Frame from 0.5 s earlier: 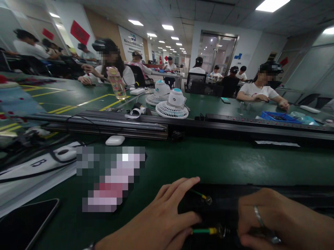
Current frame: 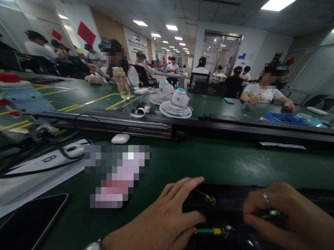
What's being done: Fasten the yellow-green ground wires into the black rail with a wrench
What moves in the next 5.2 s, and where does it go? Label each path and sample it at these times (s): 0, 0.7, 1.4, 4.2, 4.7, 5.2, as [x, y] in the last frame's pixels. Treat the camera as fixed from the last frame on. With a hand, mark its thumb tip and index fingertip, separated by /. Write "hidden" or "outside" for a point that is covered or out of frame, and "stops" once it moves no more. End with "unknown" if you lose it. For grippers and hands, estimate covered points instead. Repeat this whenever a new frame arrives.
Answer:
silver metal wrench: [265, 217] [265, 223] [266, 233] hidden [252, 219] [256, 222]
left hand: [183, 227]/[207, 224] [184, 227]/[209, 223] [184, 229]/[206, 227] [185, 241]/[203, 234] [178, 225]/[202, 224] [180, 227]/[205, 225]
right hand: [249, 219]/[250, 235] [247, 220]/[246, 237] [248, 238]/[249, 246] unknown

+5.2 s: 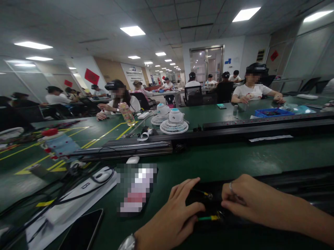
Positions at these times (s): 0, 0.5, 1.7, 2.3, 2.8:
silver metal wrench: [235, 201] [238, 199] [243, 201] stops
left hand: [187, 217]/[204, 213] [190, 215]/[206, 212] [196, 216]/[210, 212] stops

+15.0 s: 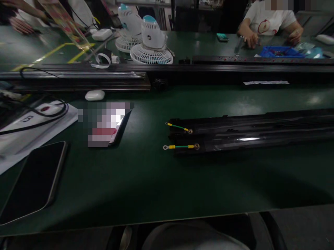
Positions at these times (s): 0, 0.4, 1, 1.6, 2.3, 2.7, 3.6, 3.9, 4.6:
silver metal wrench: hidden [237, 130] [217, 135] [217, 135] [217, 134] [218, 133] [217, 135] [217, 137] [217, 143]

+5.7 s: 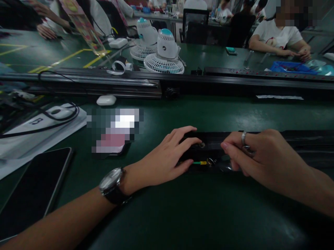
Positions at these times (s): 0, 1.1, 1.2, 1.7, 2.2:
right hand: [225, 145]/[227, 159] [221, 158]/[224, 166] [219, 161]/[223, 167] [225, 164]/[226, 162] [222, 164]/[219, 165]

